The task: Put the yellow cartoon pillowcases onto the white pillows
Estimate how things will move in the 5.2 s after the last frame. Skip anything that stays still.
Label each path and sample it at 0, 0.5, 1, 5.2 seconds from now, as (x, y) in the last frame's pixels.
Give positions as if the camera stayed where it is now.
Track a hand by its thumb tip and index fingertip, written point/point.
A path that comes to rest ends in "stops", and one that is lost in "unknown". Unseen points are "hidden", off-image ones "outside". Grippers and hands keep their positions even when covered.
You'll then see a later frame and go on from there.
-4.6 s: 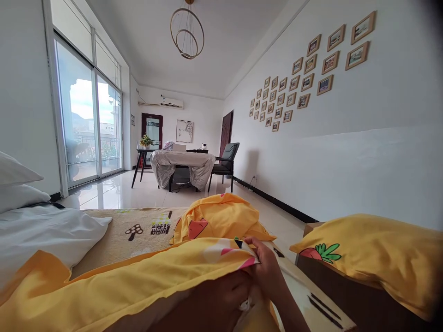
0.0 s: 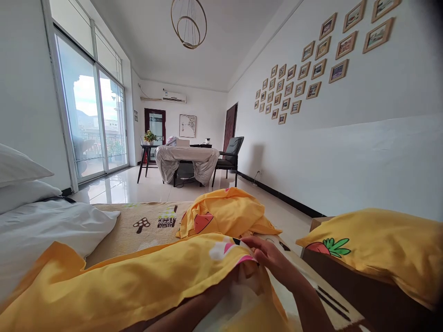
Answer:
yellow cartoon pillowcase: (142, 279) (145, 279) (152, 275) outside
right hand: (249, 245)/(239, 243) (239, 264)/(241, 265) (252, 234)/(253, 237) (229, 300)/(223, 276)

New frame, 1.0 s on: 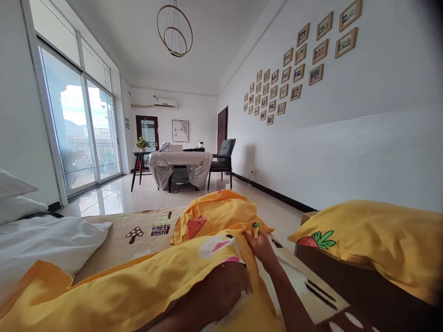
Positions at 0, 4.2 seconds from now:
yellow cartoon pillowcase: (142, 284) outside
right hand: (242, 233)/(243, 237) (209, 298)/(207, 277)

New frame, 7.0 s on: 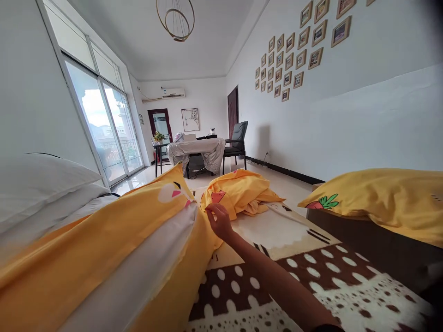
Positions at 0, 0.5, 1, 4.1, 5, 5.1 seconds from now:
yellow cartoon pillowcase: (114, 235) (103, 240) (121, 229) (114, 237) (118, 238) (119, 238)
white pillow: (132, 267) (119, 271) (124, 255) (123, 269) (129, 268) (129, 267)
right hand: (205, 213)/(202, 214) (182, 258)/(180, 237) (200, 259)/(192, 251) (220, 228)/(217, 230) (217, 235)/(213, 231) (217, 235)/(213, 230)

